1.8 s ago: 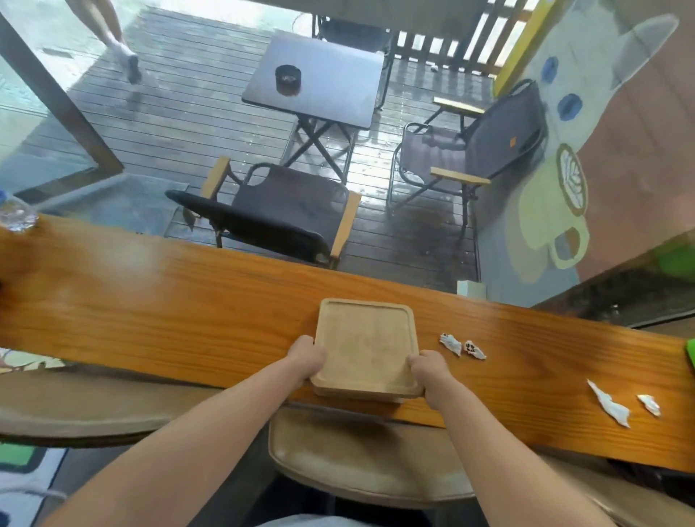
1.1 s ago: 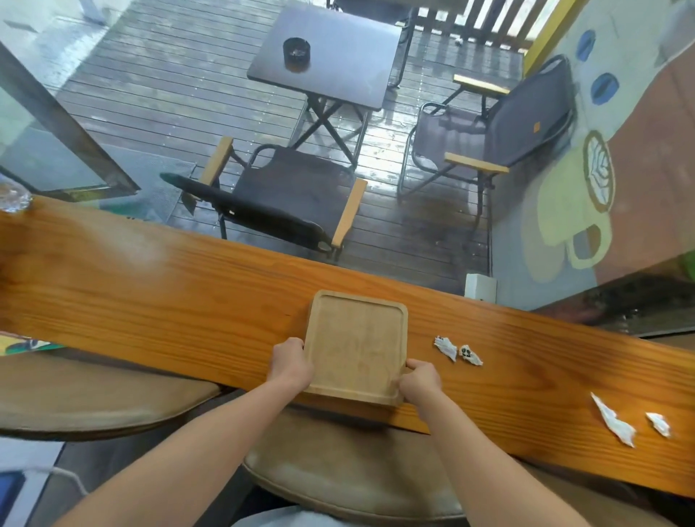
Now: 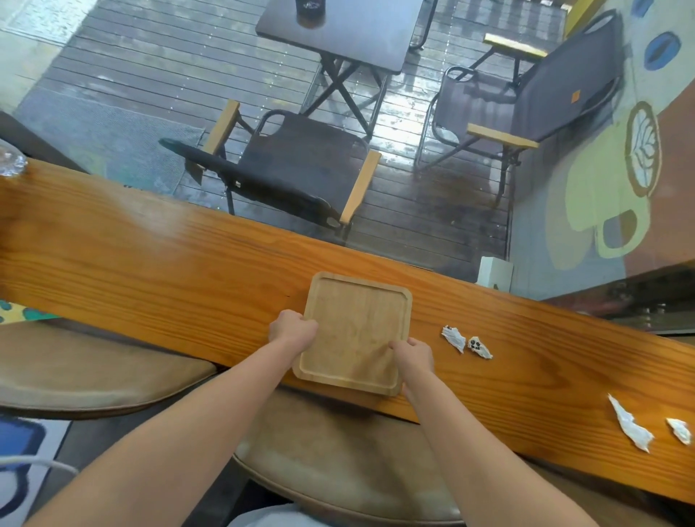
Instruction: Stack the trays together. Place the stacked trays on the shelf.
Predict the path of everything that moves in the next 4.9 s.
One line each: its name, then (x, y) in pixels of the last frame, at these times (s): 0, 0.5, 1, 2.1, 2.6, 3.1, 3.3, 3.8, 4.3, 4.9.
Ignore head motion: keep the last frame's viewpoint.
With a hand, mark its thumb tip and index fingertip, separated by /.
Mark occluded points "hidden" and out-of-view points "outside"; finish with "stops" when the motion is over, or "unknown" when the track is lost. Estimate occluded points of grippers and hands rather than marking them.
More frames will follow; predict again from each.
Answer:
square wooden tray: (354, 332) (353, 334) (366, 334) outside outside outside outside outside outside outside
left hand: (310, 323)/(309, 328) (317, 298)/(298, 320) (347, 290)/(315, 296) outside outside outside outside outside outside outside
right hand: (393, 342)/(405, 339) (385, 338)/(403, 347) (394, 318)/(404, 335) outside outside outside outside unknown

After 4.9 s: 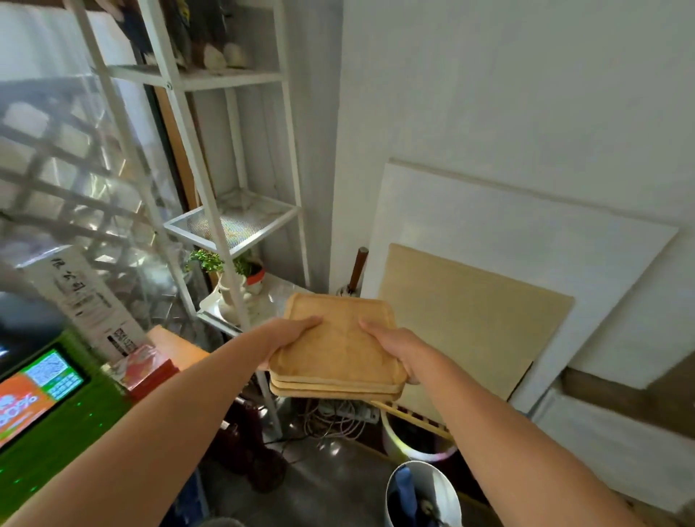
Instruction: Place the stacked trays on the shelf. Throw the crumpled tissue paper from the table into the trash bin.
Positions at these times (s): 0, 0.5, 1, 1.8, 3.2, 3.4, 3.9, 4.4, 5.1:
square wooden tray: (338, 339) (303, 255) (282, 200) (241, 208) (242, 202) (240, 206) (240, 206) hidden hidden
square wooden tray: (335, 392) (306, 295) (295, 231) (264, 228) hidden hidden hidden hidden hidden
left hand: (324, 313)/(296, 334) (290, 234)/(271, 258) (265, 183)/(252, 209) (217, 200)/(210, 227) (238, 211)/(216, 218) (258, 204)/(248, 207) (138, 357)/(132, 359) outside outside
right hand: (356, 318)/(371, 339) (311, 234)/(326, 257) (284, 176)/(299, 195) (239, 186)/(249, 198) (261, 191)/(267, 190) (264, 185)/(269, 191) (178, 328)/(194, 332) outside outside

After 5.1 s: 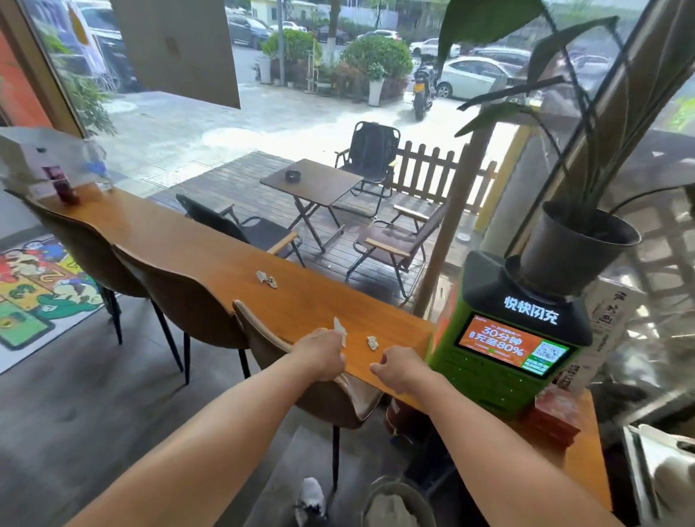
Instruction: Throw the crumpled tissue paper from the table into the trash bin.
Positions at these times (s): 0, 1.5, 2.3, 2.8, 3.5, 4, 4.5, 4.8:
crumpled white tissue: (262, 276) (262, 276) (262, 276) (262, 276) (262, 276) (262, 278) (260, 287) (254, 291)
left hand: (340, 351)/(339, 345) (346, 335)/(342, 322) (319, 316)/(326, 316) (268, 290)/(272, 292) (248, 271)/(246, 267) (262, 271)/(263, 261) (262, 276)/(261, 273) (255, 276)/(252, 280)
right hand: (371, 365)/(381, 372) (364, 337)/(372, 334) (367, 336)/(360, 338) (309, 303)/(308, 304) (265, 271)/(270, 272) (272, 277)/(280, 273) (270, 280)/(273, 280) (272, 283)/(271, 289)

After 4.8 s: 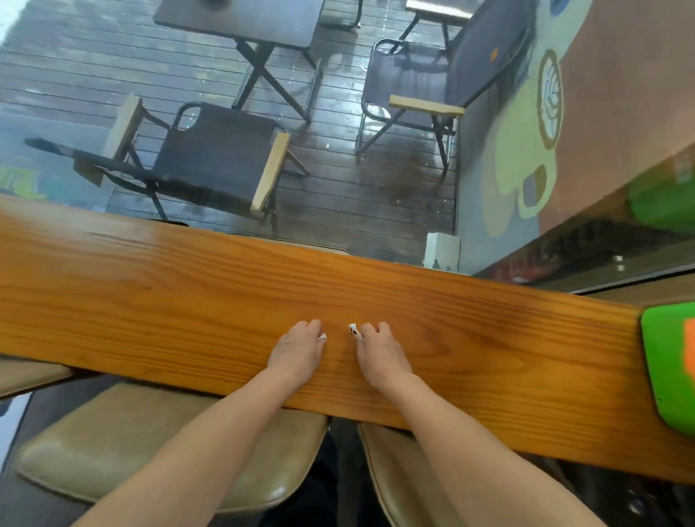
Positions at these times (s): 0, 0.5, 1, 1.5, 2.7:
crumpled white tissue: (323, 337) (328, 318) hidden hidden hidden
crumpled tissue with black print: (355, 331) (460, 427) outside outside (570, 521)
left hand: (325, 331)/(318, 334) (325, 320)/(323, 323) (536, 426)/(528, 426) outside (559, 497)/(556, 482)
right hand: (360, 333)/(360, 339) (381, 364)/(367, 380) (562, 490)/(574, 504) outside (571, 526)/(574, 518)

